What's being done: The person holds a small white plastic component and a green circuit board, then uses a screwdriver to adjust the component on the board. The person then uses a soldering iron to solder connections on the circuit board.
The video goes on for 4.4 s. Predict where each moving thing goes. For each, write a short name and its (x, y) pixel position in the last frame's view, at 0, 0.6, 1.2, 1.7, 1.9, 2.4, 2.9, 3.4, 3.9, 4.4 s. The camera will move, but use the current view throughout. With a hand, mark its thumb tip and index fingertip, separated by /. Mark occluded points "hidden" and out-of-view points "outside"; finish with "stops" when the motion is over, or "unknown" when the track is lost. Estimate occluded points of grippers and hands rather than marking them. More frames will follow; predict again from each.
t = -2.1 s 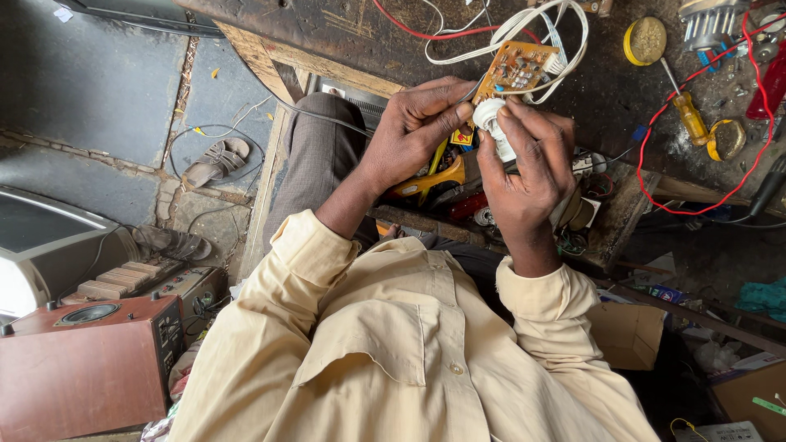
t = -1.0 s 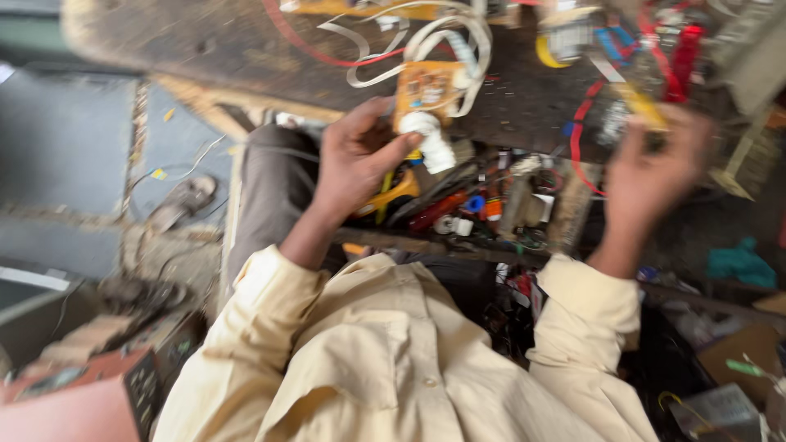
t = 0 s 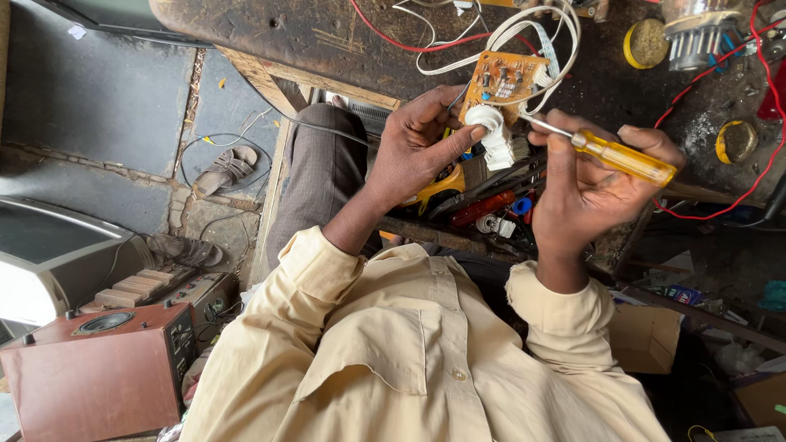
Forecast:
yellow-handled screwdriver: (599, 147) (569, 143) (559, 143) (558, 141) (557, 139) (557, 139) (567, 142) (560, 144) (556, 146) (624, 198)
left hand: (478, 134)/(482, 94) (480, 136)/(484, 97) (482, 137)/(485, 96) (482, 135)/(484, 93) (482, 135)/(485, 93) (484, 133)/(486, 94) (479, 130)/(480, 87) (479, 131)/(479, 91) (478, 132)/(475, 95) (471, 117)/(473, 92)
right hand: (564, 131)/(624, 133) (534, 124)/(605, 132) (527, 127)/(594, 145) (526, 128)/(591, 144) (526, 125)/(591, 137) (529, 128)/(595, 140) (538, 127)/(605, 142) (530, 127)/(592, 145) (530, 130)/(592, 150) (596, 169)/(622, 168)

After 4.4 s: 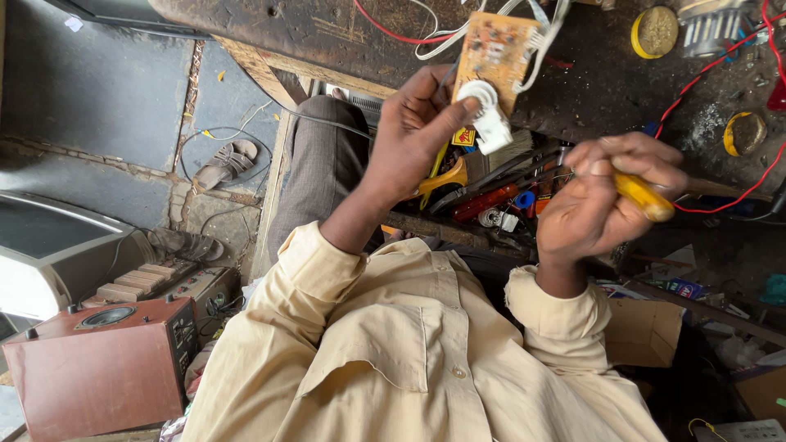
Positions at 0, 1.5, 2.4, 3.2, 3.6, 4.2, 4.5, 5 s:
small circuit board, orange and green: (495, 64) (488, 64) (501, 40) (503, 28) (492, 36) (488, 46) (484, 49) (486, 55)
white plastic socket: (485, 114) (495, 61) (505, 76) (497, 73) (502, 83) (507, 84) (506, 88) (508, 93)
yellow-handled screwdriver: (632, 188) (574, 104) (540, 128) (559, 138) (546, 136) (534, 152) (528, 156) (528, 162)
left hand: (473, 104)/(476, 79) (463, 38)/(477, 44) (484, 57)/(486, 54) (479, 58)/(482, 46) (481, 83)/(480, 38) (487, 93)/(487, 41) (484, 98)/(489, 47) (484, 100)/(487, 52)
right hand: (603, 158)/(630, 156) (515, 86)/(539, 41) (494, 100)/(535, 57) (499, 112)/(548, 79) (493, 104)/(535, 76) (503, 102)/(545, 73) (498, 104)/(542, 81) (501, 107)/(545, 87)

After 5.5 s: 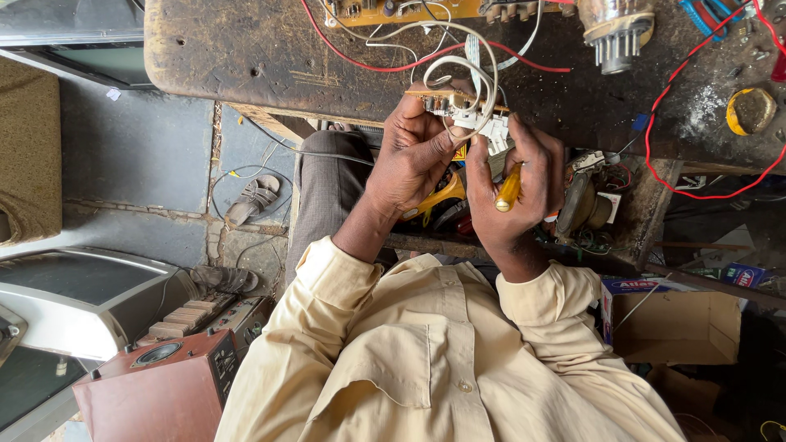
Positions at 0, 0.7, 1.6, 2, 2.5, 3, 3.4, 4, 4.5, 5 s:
small circuit board, orange and green: (454, 99) (455, 93) (465, 84) (466, 88) (467, 89) (472, 92) (473, 90) (473, 89) (448, 113) (462, 121)
white plastic socket: (483, 126) (483, 128) (492, 123) (493, 121) (491, 121) (491, 123) (494, 122) (494, 126) (487, 140) (499, 142)
yellow-handled screwdriver: (510, 188) (509, 193) (519, 188) (523, 187) (536, 163) (541, 161) (541, 158) (540, 157) (506, 213) (501, 214)
left hand: (463, 132)/(456, 93) (461, 132)/(460, 86) (472, 129)/(467, 84) (472, 130)/(471, 81) (473, 134)/(468, 88) (475, 136)/(471, 87) (476, 136)/(468, 80) (477, 135)/(472, 88) (459, 137)/(466, 116) (436, 149)/(450, 94)
right hand: (480, 137)/(516, 114) (474, 140)/(519, 123) (486, 139)/(521, 114) (494, 137)/(522, 108) (493, 134)/(516, 107) (496, 131)/(512, 107) (495, 131)/(512, 110) (494, 135)/(520, 104) (478, 164)/(506, 143) (476, 162)/(502, 137)

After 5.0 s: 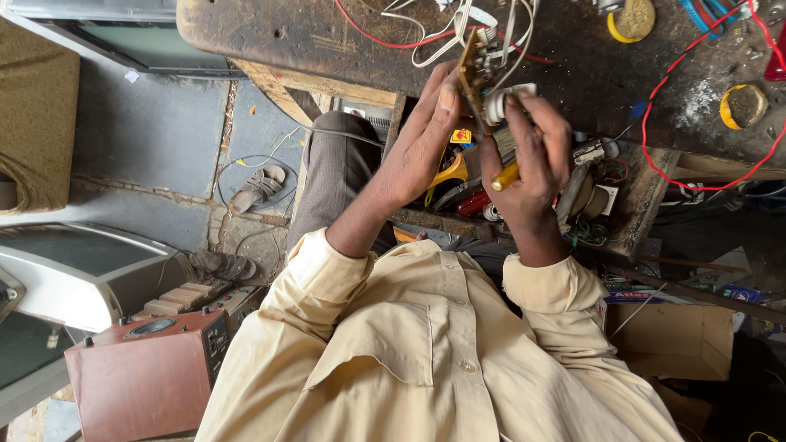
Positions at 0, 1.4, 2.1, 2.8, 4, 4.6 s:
small circuit board, orange and green: (474, 81) (517, 57) (514, 57) (499, 46) (483, 35) (479, 34)
yellow-handled screwdriver: (507, 176) (561, 133) (627, 156) hidden hidden (668, 170)
left hand: (449, 100)/(464, 57) (490, 111)/(464, 65) (494, 108)/(466, 82) (488, 95)/(459, 80) (482, 92)/(448, 68) (474, 88)/(442, 68)
right hand: (486, 127)/(511, 96) (528, 109)/(523, 96) (581, 143)/(611, 116) (724, 428)/(748, 414) outside/(594, 426) (631, 162)/(648, 146)

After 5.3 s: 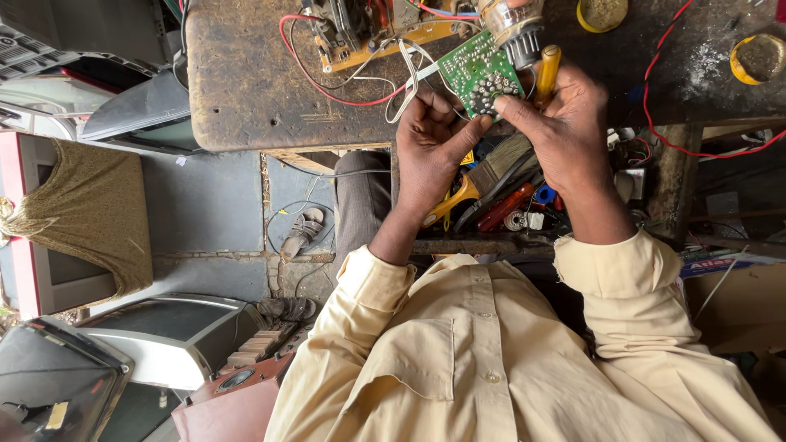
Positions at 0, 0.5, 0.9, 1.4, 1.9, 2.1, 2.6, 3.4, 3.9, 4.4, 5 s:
small circuit board, orange and green: (480, 76) (468, 80) (471, 86) (468, 86) (471, 83) (474, 83) (480, 75) (486, 73) (487, 73) (487, 76) (478, 79)
yellow-handled screwdriver: (547, 76) (618, 69) outside (674, 4) (659, 2) outside (712, 43) (563, 102) (557, 116) (568, 117) (651, 81)
right hand: (500, 101)/(511, 81) (586, 90)/(585, 71) outside (638, 17)/outside (636, 12)/outside (636, 12)/outside (671, 44)/(725, 29) (554, 103)/(578, 87) (543, 116)/(572, 107) (554, 117)/(589, 104) (649, 88)/(706, 66)

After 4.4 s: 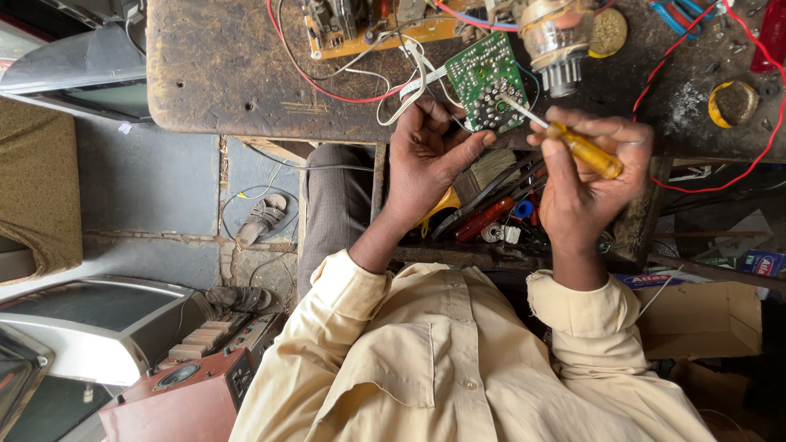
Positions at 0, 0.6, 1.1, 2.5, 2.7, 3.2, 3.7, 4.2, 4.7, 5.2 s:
small circuit board, orange and green: (488, 83) (477, 85) (472, 82) (467, 77) (468, 77) (467, 77) (466, 78) (464, 78) (466, 79) (457, 83)
yellow-handled screwdriver: (565, 136) (648, 111) (775, 27) (634, 113) (570, 112) (563, 105) (541, 133) (560, 125) (568, 118) (687, 77)
left hand: (481, 139)/(449, 124) (473, 142)/(440, 120) (473, 137)/(437, 121) (466, 136)/(434, 122) (466, 136)/(436, 120) (465, 137)/(434, 124) (466, 137)/(433, 124) (464, 137)/(431, 126) (464, 139)/(431, 126) (459, 139)/(424, 121)
right hand: (550, 135)/(587, 127) (646, 118)/(701, 104) (730, 17)/(773, 1) (604, 110)/(637, 95) (550, 114)/(583, 102) (545, 107)/(583, 89) (525, 132)/(561, 127) (541, 127)/(579, 115) (549, 117)/(583, 105) (682, 70)/(739, 61)

